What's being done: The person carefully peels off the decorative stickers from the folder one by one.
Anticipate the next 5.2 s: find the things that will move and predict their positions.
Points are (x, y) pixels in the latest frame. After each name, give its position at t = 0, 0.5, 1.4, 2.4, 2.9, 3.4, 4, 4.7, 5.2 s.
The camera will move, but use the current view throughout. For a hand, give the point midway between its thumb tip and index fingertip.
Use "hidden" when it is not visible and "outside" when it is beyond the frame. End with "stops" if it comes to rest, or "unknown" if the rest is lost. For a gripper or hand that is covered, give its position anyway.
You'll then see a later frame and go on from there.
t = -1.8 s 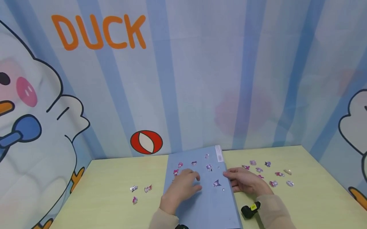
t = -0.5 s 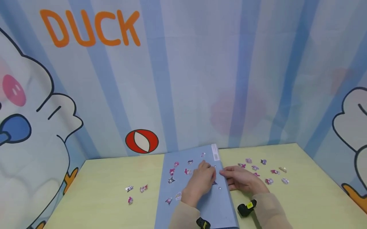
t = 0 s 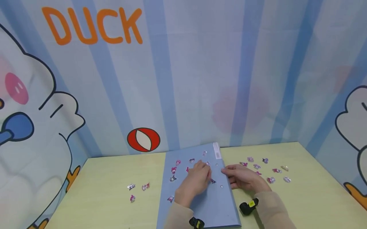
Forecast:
dark purple pointy-eared sticker: (213, 181) (204, 180) (151, 181) (116, 195) stops
left hand: (207, 172) (199, 172) (150, 175) (116, 187) (116, 189) (117, 186) (147, 178) (179, 186) (181, 187)

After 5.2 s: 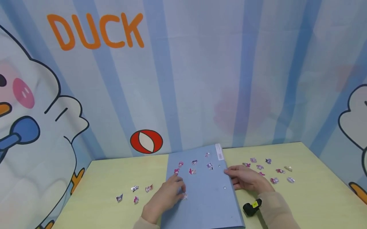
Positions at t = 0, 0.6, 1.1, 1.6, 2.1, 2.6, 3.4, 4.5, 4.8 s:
pale white cartoon sticker: (185, 197) (185, 197) (184, 197) (184, 196) (181, 194) (163, 185) (145, 180) hidden hidden
left hand: (184, 188) (184, 188) (184, 187) (183, 186) (180, 183) (162, 177) (147, 173) (152, 174) (164, 178)

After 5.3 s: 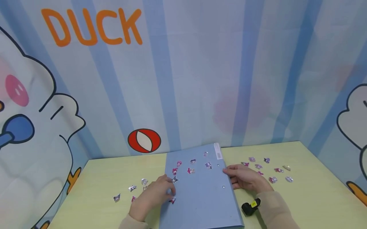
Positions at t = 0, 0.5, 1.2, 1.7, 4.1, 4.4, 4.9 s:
purple and pink cartoon sticker: (172, 200) (173, 201) (172, 199) (160, 184) hidden hidden (92, 205)
left hand: (174, 190) (174, 191) (173, 189) (160, 179) (105, 187) (119, 178) (142, 170)

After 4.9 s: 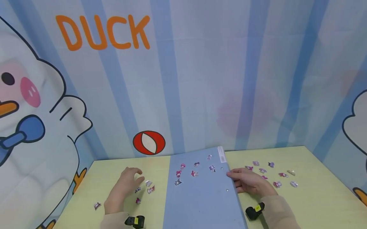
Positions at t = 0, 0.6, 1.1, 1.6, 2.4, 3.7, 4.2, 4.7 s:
black and white cartoon sticker: (178, 182) (178, 182) (178, 182) (179, 183) (178, 182) (135, 181) (124, 185) (123, 187)
left hand: (146, 172) (171, 174) (177, 177) (177, 178) (177, 175) (137, 177) (127, 180) (124, 183)

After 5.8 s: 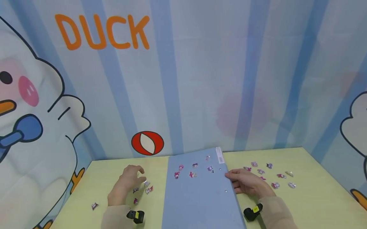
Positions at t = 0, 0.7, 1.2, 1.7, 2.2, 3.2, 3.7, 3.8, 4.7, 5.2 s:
pink and white cartoon sticker: (193, 175) (193, 175) (193, 175) hidden hidden (192, 173) (179, 174) (175, 174) (148, 179) (134, 182)
left hand: (147, 172) (184, 167) (194, 169) (194, 170) (194, 169) (190, 166) (179, 166) (174, 166) unknown

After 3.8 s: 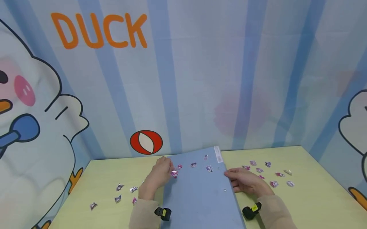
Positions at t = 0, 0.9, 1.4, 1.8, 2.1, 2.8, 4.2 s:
pink and white cartoon sticker: (174, 173) (147, 179) (132, 182) (132, 182) hidden hidden (132, 182)

